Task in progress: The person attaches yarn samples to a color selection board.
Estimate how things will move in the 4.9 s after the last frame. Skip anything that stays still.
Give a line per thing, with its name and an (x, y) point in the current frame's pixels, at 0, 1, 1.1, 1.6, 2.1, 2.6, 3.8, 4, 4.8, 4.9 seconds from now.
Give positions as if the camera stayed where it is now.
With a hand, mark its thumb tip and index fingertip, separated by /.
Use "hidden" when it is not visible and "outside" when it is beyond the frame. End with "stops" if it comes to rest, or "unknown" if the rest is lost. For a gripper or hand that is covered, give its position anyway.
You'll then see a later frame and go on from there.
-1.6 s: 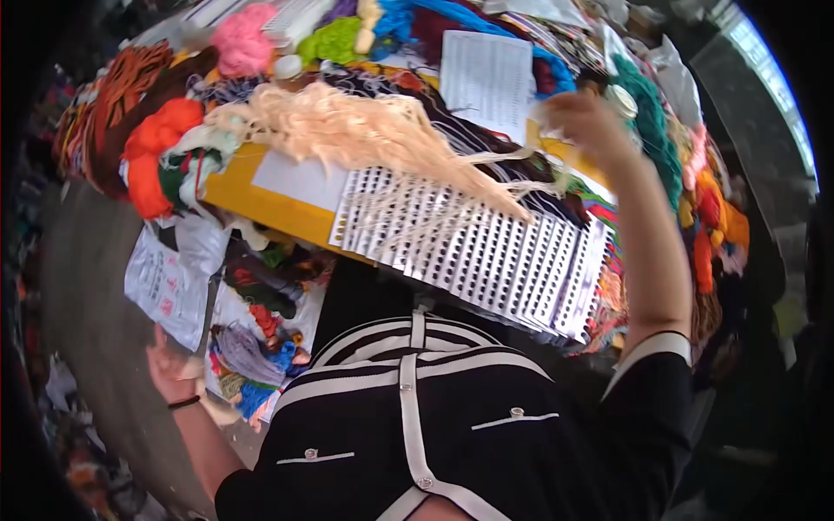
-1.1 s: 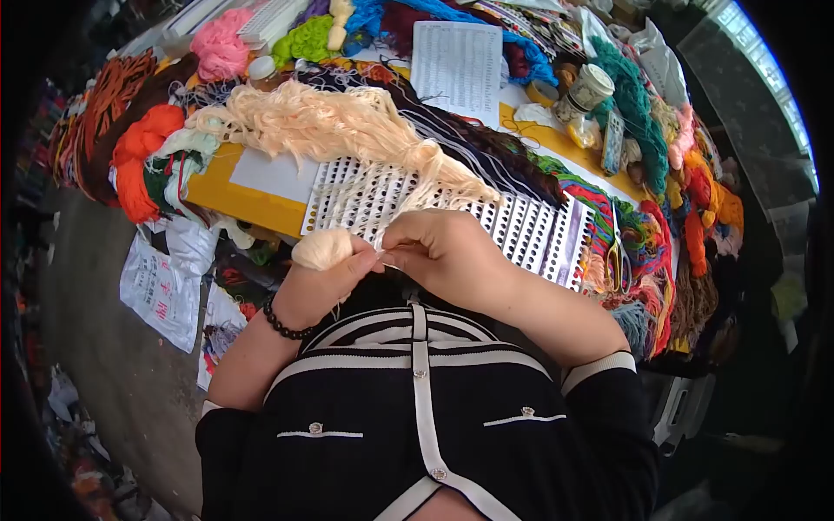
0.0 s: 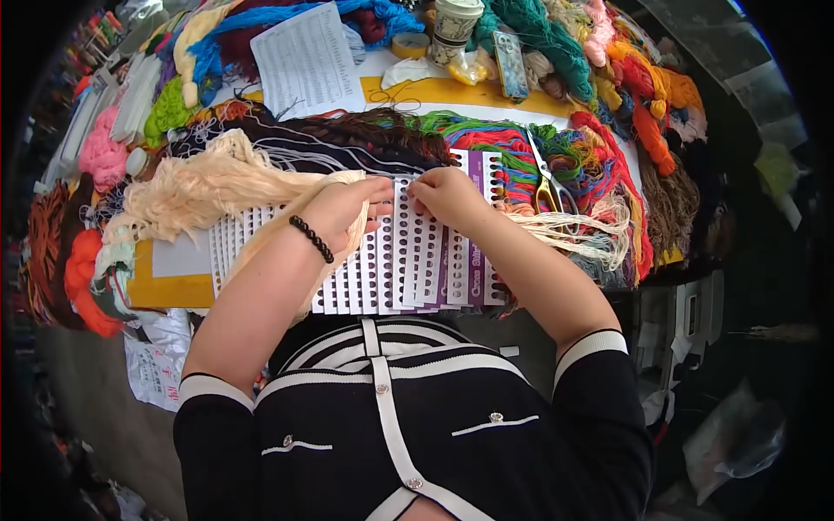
cream yarn skein: (293, 215) (326, 177) (332, 170) (325, 173) (190, 202) (248, 242) (231, 273) stops
bunch of cream yarn strands: (554, 228) (543, 219) (540, 216) (517, 212) (285, 163) (291, 167) hidden hidden hidden hidden
left hand: (386, 181)/(391, 185) (387, 184)/(381, 170) (391, 170)/(388, 158) (372, 167)/(381, 166) (175, 128)/(191, 112) (288, 252)/(304, 220) (262, 261)/(280, 249) (251, 266)/(267, 236) (261, 258)/(280, 234) (257, 264)/(275, 236)
right hand: (414, 189)/(418, 204) (413, 185)/(416, 187) (418, 183)/(417, 186) (419, 188)/(417, 189) (422, 194)/(418, 190) (310, 247)/(308, 247) (294, 259)/(286, 260) (314, 226)/(306, 237) (305, 237)/(296, 243) (313, 225)/(302, 234)

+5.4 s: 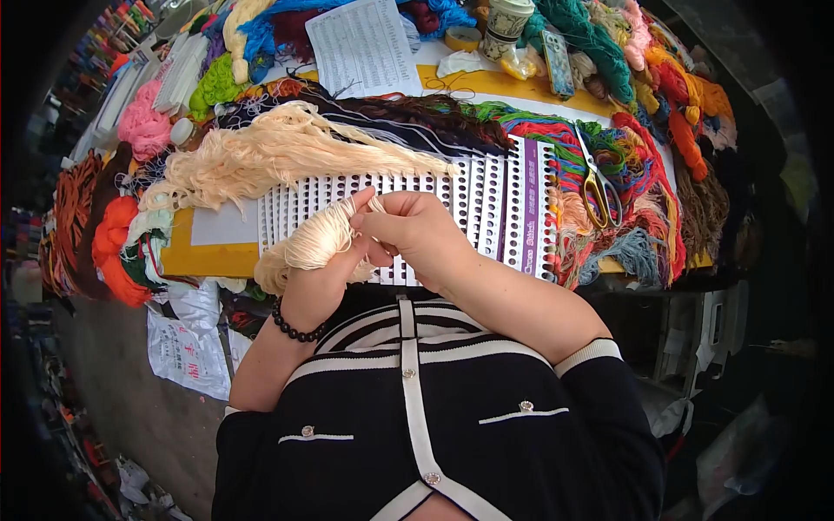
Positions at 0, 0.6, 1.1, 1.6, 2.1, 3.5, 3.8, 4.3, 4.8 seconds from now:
cream yarn skein: (317, 237) (302, 232) (309, 231) (306, 230) (313, 230) (194, 299) (171, 310) (172, 319) (185, 317)
bunch of cream yarn strands: (375, 206) (379, 203) (367, 212) (368, 207) (372, 207) (498, 205) (539, 206) (517, 217) (510, 220)
left hand: (364, 238)/(368, 198) (338, 220)/(358, 201) (348, 240)/(361, 194) (340, 240)/(358, 199) (350, 239)/(363, 197) (123, 287)/(120, 269) (117, 298)/(118, 286) (107, 299)/(109, 291) (119, 301)/(122, 291)
right hand: (359, 224)/(362, 236) (367, 221)/(359, 225) (353, 228)/(360, 240) (358, 224)/(349, 231) (356, 225)/(357, 235) (622, 158)/(621, 162) (665, 157)/(661, 155) (652, 170)/(654, 178) (646, 163)/(646, 173)

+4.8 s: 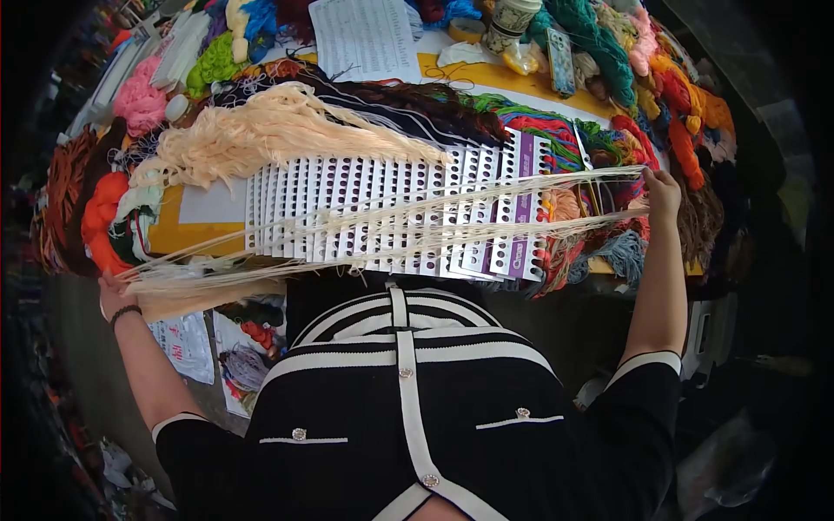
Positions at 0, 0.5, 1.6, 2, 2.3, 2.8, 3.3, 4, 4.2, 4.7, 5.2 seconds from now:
cream yarn skein: (169, 297) (274, 228) (152, 332) (304, 262) (349, 251) (358, 236) (414, 153) (410, 143) (409, 142) (431, 144) (374, 176)
bunch of cream yarn strands: (502, 212) (486, 210) (565, 217) (473, 226) (482, 208) (518, 245) (566, 212) (561, 214) (559, 213) (518, 217) (442, 164)
left hand: (105, 278)/(109, 269) (301, 227)/(297, 219) (121, 294)/(127, 297) (314, 249)/(362, 246) (408, 268)/(407, 286) (402, 232)/(414, 219) (464, 142)/(464, 150) (455, 164)/(451, 149) (452, 163)/(446, 145) (483, 156)/(483, 137) (395, 102)/(401, 103)
right hand: (644, 167)/(642, 177) (660, 143)/(652, 148) (682, 151)/(673, 152) (392, 315)/(377, 303) (431, 285)/(432, 270) (676, 223)/(666, 225) (484, 162)/(485, 168) (480, 155)/(479, 167) (482, 158)/(483, 164) (499, 155)/(493, 155) (493, 165)/(487, 163)

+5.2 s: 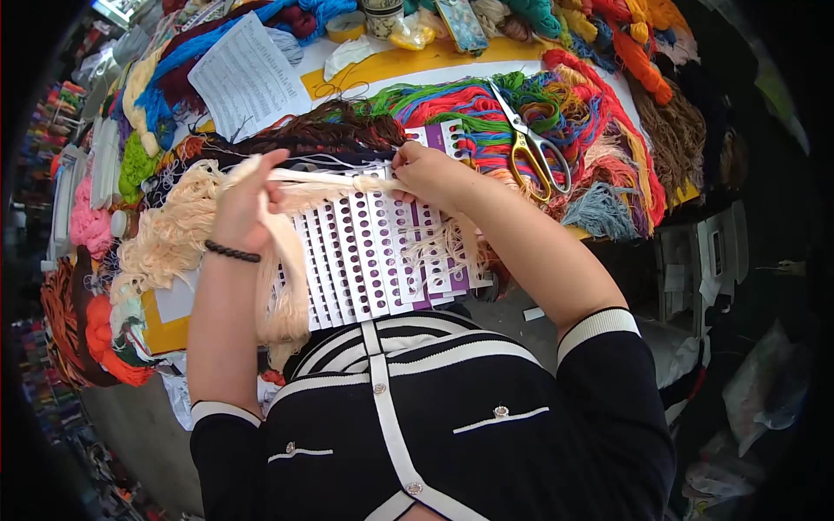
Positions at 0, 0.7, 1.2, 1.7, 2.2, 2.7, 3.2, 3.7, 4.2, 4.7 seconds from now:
cream yarn skein: (280, 241) (203, 273) (218, 315) (199, 320) (208, 327) (201, 320) (218, 319) (219, 320) (213, 324) (221, 320)
bunch of cream yarn strands: (358, 186) (264, 186) (264, 186) hidden hidden hidden hidden hidden hidden hidden
bunch of cream yarn strands: hidden hidden hidden (237, 283) (251, 295) (249, 272) (262, 278) (268, 279) (267, 284) (258, 289)
left hand: (268, 161)/(281, 154) (193, 246)/(211, 218) (249, 325)/(259, 270) (223, 324)/(231, 284) (237, 330)/(246, 282) (226, 318)/(228, 280) (248, 316)/(252, 277) (247, 311)/(254, 275) (234, 301)/(253, 288) (250, 320)/(253, 272)
right hand: (402, 173)/(398, 171) (353, 202)/(353, 194) (253, 305)/(253, 311) (245, 291)/(238, 293) (239, 320)/(245, 331) (256, 262)/(248, 279) (244, 299)/(245, 304) (251, 299)/(252, 298) (254, 306)/(253, 303) (248, 314)/(252, 318)

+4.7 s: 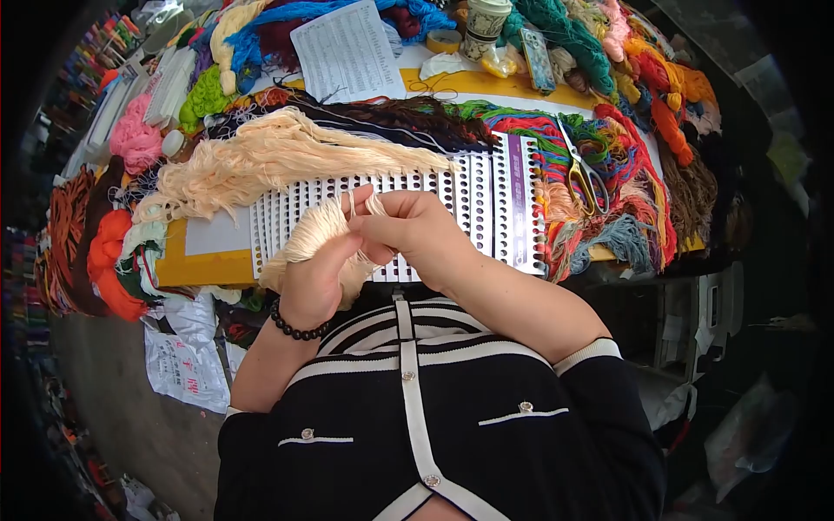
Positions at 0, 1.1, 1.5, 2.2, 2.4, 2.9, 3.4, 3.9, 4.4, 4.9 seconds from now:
cream yarn skein: (314, 231) (296, 231) (319, 231) (310, 235) (305, 238) (306, 238) (308, 237) (289, 246) (193, 273) (256, 269)
bunch of cream yarn strands: (375, 206) (385, 195) (372, 211) (387, 208) (386, 211) (386, 209) (386, 210) (393, 184) (510, 207) (544, 199)
left hand: (352, 235)/(366, 194) (334, 217)/(349, 194) (361, 246)/(374, 199) (351, 237)/(367, 205) (352, 227)/(371, 212) (347, 227)/(365, 211) (352, 236)/(366, 209) (246, 218)/(275, 208) (106, 250)/(104, 238) (241, 228)/(267, 181)
right hand: (360, 224)/(357, 233) (384, 201)/(374, 201) (361, 231)/(369, 242) (370, 233)/(360, 225) (371, 235)/(364, 232) (371, 228)/(362, 222) (370, 232)/(362, 231) (421, 169)/(403, 173) (631, 184)/(631, 190) (545, 212)/(534, 198)

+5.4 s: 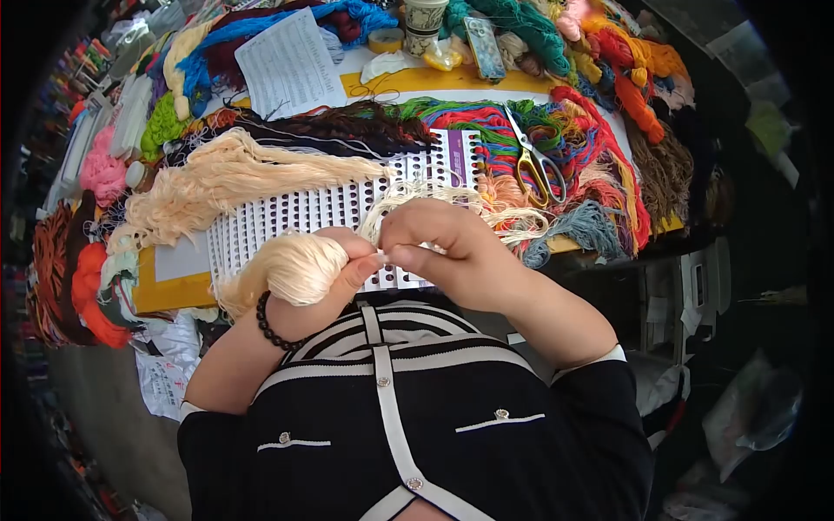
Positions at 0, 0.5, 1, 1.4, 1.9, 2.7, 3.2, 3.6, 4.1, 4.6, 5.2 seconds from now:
cream yarn skein: (300, 267) (315, 210) (358, 161) (355, 162) (364, 155) (319, 201) (215, 197) (263, 212) (249, 251) (221, 258) (240, 261)
bunch of cream yarn strands: (437, 202) (511, 238) (498, 225) (493, 227) (486, 221) (388, 184) (289, 154) (304, 150) stops
left hand: (375, 261)/(377, 259) (340, 131)/(358, 128) (414, 162)/(410, 155) (398, 173)/(394, 161) (403, 141)/(403, 133) (322, 130)/(331, 124) (189, 113)/(201, 100) (295, 219)/(314, 191) (281, 257)/(301, 219) (246, 242)/(270, 213) (272, 274)/(284, 225)
right hand: (400, 259)/(394, 250) (497, 143)/(496, 144) (429, 162)/(428, 176) (421, 163)/(424, 176) (429, 162)/(427, 165) (432, 172)/(427, 168) (435, 174)/(427, 170) (333, 200)/(328, 194) (290, 243)/(285, 250) (300, 226)/(290, 232) (277, 253)/(275, 255)

